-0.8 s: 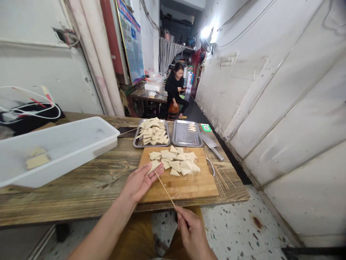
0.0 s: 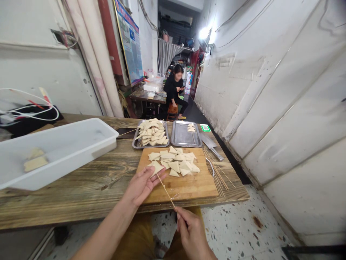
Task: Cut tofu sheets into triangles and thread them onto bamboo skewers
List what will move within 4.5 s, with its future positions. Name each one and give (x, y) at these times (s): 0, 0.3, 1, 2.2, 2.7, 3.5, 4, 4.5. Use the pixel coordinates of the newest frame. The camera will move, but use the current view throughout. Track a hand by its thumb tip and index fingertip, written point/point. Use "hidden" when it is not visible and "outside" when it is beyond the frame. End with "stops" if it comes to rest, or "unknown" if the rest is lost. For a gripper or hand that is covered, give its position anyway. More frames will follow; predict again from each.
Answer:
bamboo skewer: (167, 191) (167, 192) (171, 193) (175, 187) (170, 190) (165, 192) stops
tofu triangle: (156, 168) (158, 169) (168, 178) (177, 189) (172, 194) (170, 198) stops
left hand: (156, 169)/(154, 169) (157, 170)/(156, 170) (167, 178)/(164, 179) (163, 167)/(158, 162) (155, 168)/(155, 161) (149, 167)/(151, 166) (150, 169)/(152, 167) (152, 169)/(152, 168)
right hand: (178, 216)/(170, 215) (177, 214)/(170, 209) (176, 204)/(168, 203) (182, 202)/(176, 202) (179, 208)/(173, 208) (176, 212)/(170, 212) stops

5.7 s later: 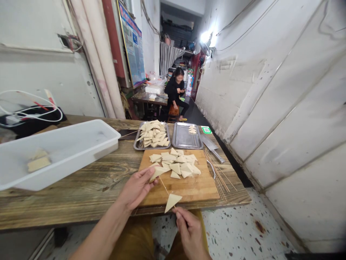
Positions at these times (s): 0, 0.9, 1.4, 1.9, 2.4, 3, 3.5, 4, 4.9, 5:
bamboo skewer: (168, 192) (168, 192) (168, 193) (170, 193) (176, 190) (177, 190) (174, 191) (177, 191) (165, 195) (165, 195)
tofu triangle: (172, 201) (172, 200) (172, 201) (173, 198) (176, 192) (178, 193) (175, 193) (178, 194) (170, 201) (170, 200)
tofu triangle: (158, 172) (159, 173) (160, 174) (163, 177) (173, 183) (175, 184) (172, 185) (174, 185) (165, 193) (165, 192)
tofu triangle: hidden hidden hidden (158, 169) (158, 169) (159, 172) (150, 176) (157, 179) (154, 169) (154, 168)
left hand: (157, 169)/(160, 167) (159, 170)/(161, 168) (159, 171)/(161, 169) (162, 175)/(164, 174) (161, 172)/(161, 169) (161, 175)/(164, 171) (154, 180)/(145, 177) (158, 179)/(157, 175) (150, 170)/(152, 168) (150, 171)/(152, 168)
right hand: (178, 214)/(171, 211) (178, 214)/(170, 213) (177, 215)/(171, 212) (178, 212)/(171, 213) (181, 203)/(175, 203) (183, 204)/(177, 204) (181, 205)/(175, 204) (183, 205)/(177, 205) (176, 211)/(170, 215) (176, 211)/(170, 215)

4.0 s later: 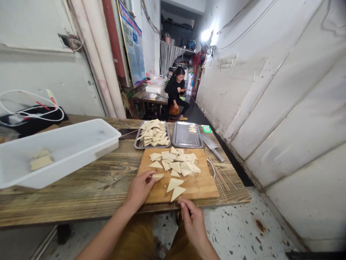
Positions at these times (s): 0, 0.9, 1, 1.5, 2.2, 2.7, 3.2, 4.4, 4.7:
bamboo skewer: (176, 189) (165, 193) (165, 193) (166, 192) (168, 193) (169, 192) (168, 189) (174, 184) (167, 188)
tofu triangle: (177, 192) (170, 199) (170, 198) (170, 199) (172, 199) (172, 197) (172, 196) (177, 187) (170, 193)
tofu triangle: (174, 183) (165, 191) (165, 191) (166, 191) (168, 190) (168, 189) (168, 187) (172, 180) (166, 185)
tofu triangle: (157, 177) (154, 167) (154, 167) (155, 171) (159, 174) (159, 173) (160, 173) (168, 172) (161, 176)
left hand: (158, 178)/(157, 173) (150, 169)/(152, 166) (150, 169)/(152, 167) (152, 171)/(154, 168) (157, 175)/(159, 172) (156, 172)/(158, 171) (157, 171)/(160, 170) (165, 175)/(168, 174) (164, 178)/(164, 177)
right hand: (182, 203)/(177, 203) (175, 209)/(170, 213) (176, 209)/(170, 213) (177, 209)/(171, 217) (178, 208)/(171, 212) (178, 208)/(171, 213) (178, 206)/(171, 212) (183, 198)/(177, 199) (176, 203)/(170, 206)

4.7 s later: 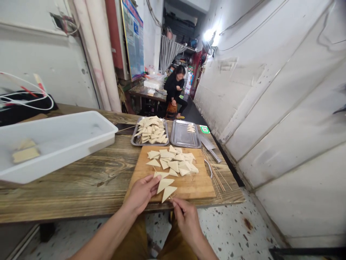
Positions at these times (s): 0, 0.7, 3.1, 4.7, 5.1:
bamboo skewer: (165, 188) (166, 187) (184, 131) stops
bamboo skewer: hidden hidden hidden (218, 173) (201, 187)
tofu triangle: (168, 192) (169, 191) (183, 129) stops
tofu triangle: (164, 184) (168, 180) (182, 127) stops
tofu triangle: (161, 175) (158, 172) (182, 125) stops
right hand: (174, 203)/(167, 205) (174, 202)/(168, 206) (186, 136)/(188, 135) (224, 175)/(225, 175) (207, 194)/(202, 194)

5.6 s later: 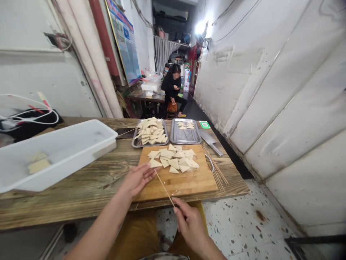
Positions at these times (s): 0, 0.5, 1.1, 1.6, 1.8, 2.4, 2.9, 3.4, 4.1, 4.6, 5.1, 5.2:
bamboo skewer: (165, 188) (163, 188) (163, 188) (162, 189) (162, 188) (162, 188) (162, 190) (162, 189) (163, 186) (163, 186) (168, 179) (168, 179)
tofu triangle: (155, 164) (153, 166) (154, 166) (154, 167) (154, 167) (155, 168) (155, 170) (157, 172) (159, 172) (162, 178) (169, 183) (169, 183)
left hand: (151, 165)/(152, 165) (150, 167)/(151, 165) (151, 168)/(150, 166) (151, 168)/(151, 166) (151, 169)/(150, 166) (151, 168)/(152, 168) (152, 170)/(153, 169) (154, 172)/(155, 171) (156, 171)/(158, 170) (160, 175)/(161, 175) (161, 171)/(162, 171) (158, 164)/(155, 159)
right hand: (176, 209)/(170, 201) (173, 209)/(165, 200) (172, 210)/(165, 200) (172, 210)/(165, 201) (172, 209)/(165, 201) (172, 209)/(164, 202) (172, 210)/(163, 202) (171, 208)/(163, 199) (171, 204)/(164, 195) (171, 202)/(167, 207) (173, 194)/(169, 198) (174, 194)/(170, 198)

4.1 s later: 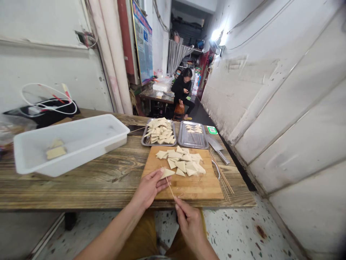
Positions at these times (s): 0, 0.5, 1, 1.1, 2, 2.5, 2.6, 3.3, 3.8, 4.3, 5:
bamboo skewer: (170, 188) (170, 188) (175, 182) (176, 181) (172, 181) (174, 181) (173, 182) (170, 184) (171, 185) (171, 186) (173, 189)
tofu triangle: (167, 173) (169, 179) (176, 185) (177, 185) (175, 188) (176, 189) (175, 190) stops
tofu triangle: hidden (161, 155) (161, 155) (161, 155) (158, 160) (161, 157) (162, 158) (163, 163) (165, 165) (165, 167) (169, 172)
left hand: (164, 172)/(166, 170) (168, 176)/(169, 176) (170, 172)/(170, 172) (166, 164)/(164, 160) (160, 163)/(157, 153) (160, 158)/(161, 157) (160, 160)/(163, 159) (161, 162)/(164, 163) (164, 165)/(167, 165) (164, 164)/(166, 163) (167, 169)/(168, 168)
right hand: (177, 207)/(171, 197) (178, 205)/(172, 210) (180, 197)/(175, 200) (181, 198)/(176, 201) (179, 201)/(174, 203) (180, 202)/(175, 203) (180, 203)/(174, 204) (179, 206)/(172, 205) (179, 206)/(172, 207) (179, 206)/(172, 210) (179, 205)/(171, 211)

